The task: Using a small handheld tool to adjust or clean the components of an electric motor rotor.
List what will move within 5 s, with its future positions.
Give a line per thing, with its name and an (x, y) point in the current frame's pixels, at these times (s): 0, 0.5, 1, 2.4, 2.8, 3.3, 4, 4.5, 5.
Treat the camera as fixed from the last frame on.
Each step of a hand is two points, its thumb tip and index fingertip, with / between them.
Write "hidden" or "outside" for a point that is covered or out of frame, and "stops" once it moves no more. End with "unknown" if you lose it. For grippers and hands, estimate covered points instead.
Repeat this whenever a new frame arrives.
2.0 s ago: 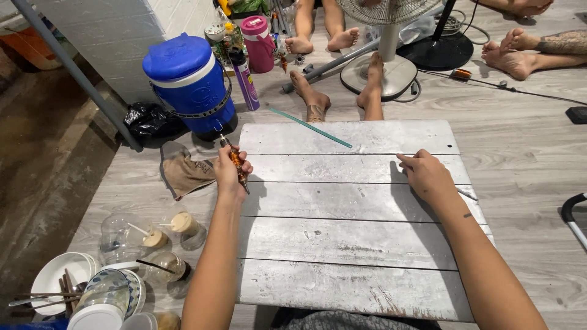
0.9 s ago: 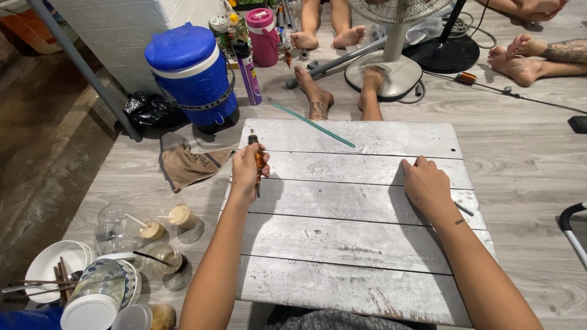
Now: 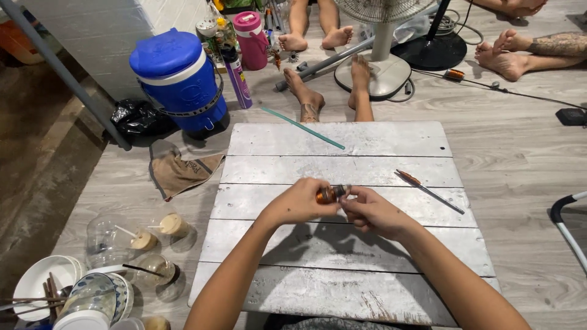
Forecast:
copper-wound motor rotor: (328, 194) (324, 203) (328, 202) (318, 194) (328, 213) (320, 198) (322, 199) (333, 210) (333, 209)
left hand: (341, 206)/(326, 208) (329, 215)/(319, 217) (330, 216)/(325, 205) (325, 207)/(314, 208) (333, 225)/(322, 226) (327, 212)/(317, 213) (324, 211)/(313, 214) (340, 221)/(324, 223) (338, 221)/(323, 221)
right hand: (340, 202)/(344, 202) (336, 207)/(337, 205) (346, 203)/(344, 202) (338, 209)/(336, 208) (340, 205)/(341, 202) (339, 207)/(338, 205) (335, 213)/(333, 212) (344, 201)/(340, 201) (344, 199)/(343, 198)

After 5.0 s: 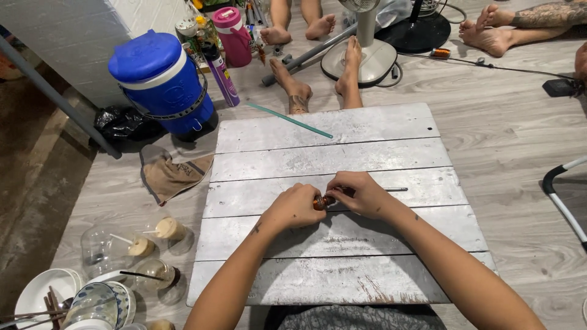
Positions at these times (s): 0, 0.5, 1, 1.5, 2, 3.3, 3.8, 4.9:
copper-wound motor rotor: (321, 203) (311, 184) (307, 181) (305, 178) (307, 180) (323, 214) (320, 210) (319, 209)
left hand: (326, 214)/(312, 216) (320, 197)/(308, 200) (320, 192)/(306, 194) (319, 187)/(305, 194) (322, 192)/(309, 195) (330, 230)/(312, 229) (329, 228)/(310, 226) (330, 223)/(310, 223)
right hand: (330, 192)/(329, 191) (324, 197)/(325, 194) (326, 193)/(325, 192) (325, 190)/(322, 190) (331, 186)/(325, 185) (328, 197)/(328, 194) (329, 195)/(329, 193) (325, 205)/(326, 201)

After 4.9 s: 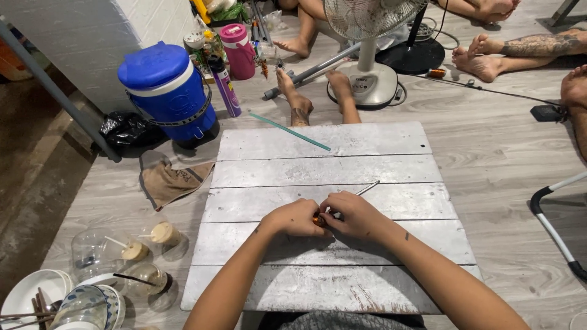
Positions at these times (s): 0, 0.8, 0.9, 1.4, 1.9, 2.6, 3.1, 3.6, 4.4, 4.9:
copper-wound motor rotor: (318, 220) (318, 221) (318, 219) (318, 219) (310, 192) (311, 195) (313, 204) (313, 191) (261, 159) (214, 161)
thin tool with orange end and gray shaft: (364, 191) (364, 191) (364, 191) (364, 191) (364, 191) (364, 191) (364, 191) (364, 191) (393, 198) (415, 191)
left hand: (328, 234)/(309, 233) (328, 239)/(308, 235) (328, 239)/(307, 236) (327, 233)/(308, 232) (321, 205)/(310, 206) (318, 204)/(314, 211) (323, 215)/(310, 219) (317, 198)/(313, 207) (264, 153)/(270, 159) (204, 148)/(216, 150)
right hand: (324, 216)/(325, 212) (325, 218)/(325, 214) (325, 218)/(325, 213) (323, 216)/(322, 212) (325, 207)/(324, 205) (327, 204)/(328, 205) (326, 206)/(324, 203) (325, 206)/(325, 203) (336, 191)/(330, 180) (356, 177)/(349, 167)

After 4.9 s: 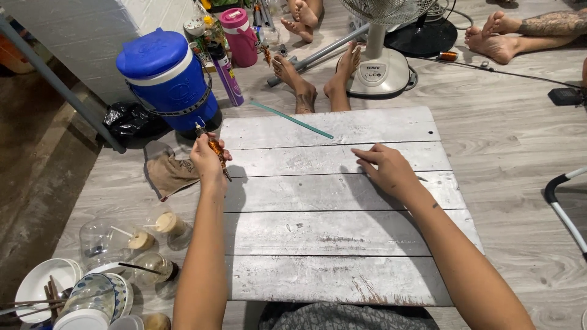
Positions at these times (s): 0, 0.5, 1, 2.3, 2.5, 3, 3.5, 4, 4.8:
copper-wound motor rotor: (214, 148) (200, 147) (229, 147) (326, 201) (313, 180) (321, 203) (305, 175) (319, 201) (308, 184)
thin tool with orange end and gray shaft: (420, 178) (413, 173) (407, 169) (395, 165) stops
left hand: (203, 135)/(215, 137) (188, 135)/(199, 136) (224, 131)/(233, 135) (331, 211)/(319, 205) (321, 191)/(307, 189) (321, 214)/(311, 212) (310, 188)/(298, 191) (322, 213)/(312, 215) (317, 196)/(306, 197)
right hand: (359, 164)/(353, 153) (373, 159)/(369, 147) (377, 160)/(384, 147) (331, 195)/(328, 190) (328, 194)/(325, 193) (326, 190)/(327, 190) (321, 194)/(319, 193) (328, 186)/(328, 183) (325, 191)/(325, 192)

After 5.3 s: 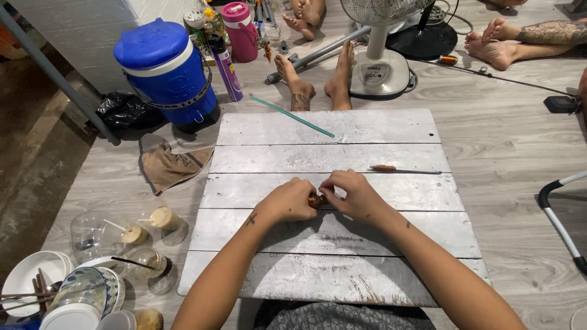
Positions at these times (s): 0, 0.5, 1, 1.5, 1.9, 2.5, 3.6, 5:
copper-wound motor rotor: (316, 201) (306, 177) (302, 171) (302, 169) (313, 193) (305, 174) (308, 176) (309, 177)
left hand: (313, 211)/(304, 211) (313, 188)/(301, 192) (311, 180)/(298, 186) (311, 178)/(300, 180) (319, 204)/(308, 203) (314, 188)/(300, 191) (317, 189)/(304, 196) (317, 191)/(307, 198)

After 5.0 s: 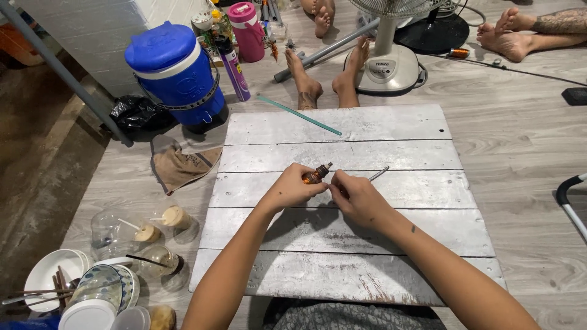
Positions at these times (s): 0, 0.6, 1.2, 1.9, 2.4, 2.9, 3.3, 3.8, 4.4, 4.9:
copper-wound motor rotor: (315, 175) (326, 212) (315, 175) (321, 199) (316, 184) (309, 177) (293, 164) (274, 154) (227, 153) (223, 151)
thin tool with orange end and gray shaft: (374, 176) (374, 176) (374, 176) (374, 176) (374, 176) (353, 182) (357, 175) (382, 162) (416, 159) (417, 152)
left hand: (323, 189)/(313, 196) (329, 229)/(314, 226) (326, 187)/(308, 195) (326, 212)/(312, 214) (328, 197)/(318, 197) (317, 185)/(312, 193) (302, 164)/(303, 170) (280, 144)/(282, 151) (226, 135)/(231, 141) (221, 132)/(227, 140)
right hand: (331, 189)/(334, 189) (336, 192)/(336, 190) (332, 192)/(334, 190) (332, 194)/(334, 191) (332, 194)/(333, 192) (352, 190)/(343, 184) (358, 177)/(352, 175) (366, 168)/(367, 156) (407, 158)/(409, 159) (419, 157)/(421, 158)

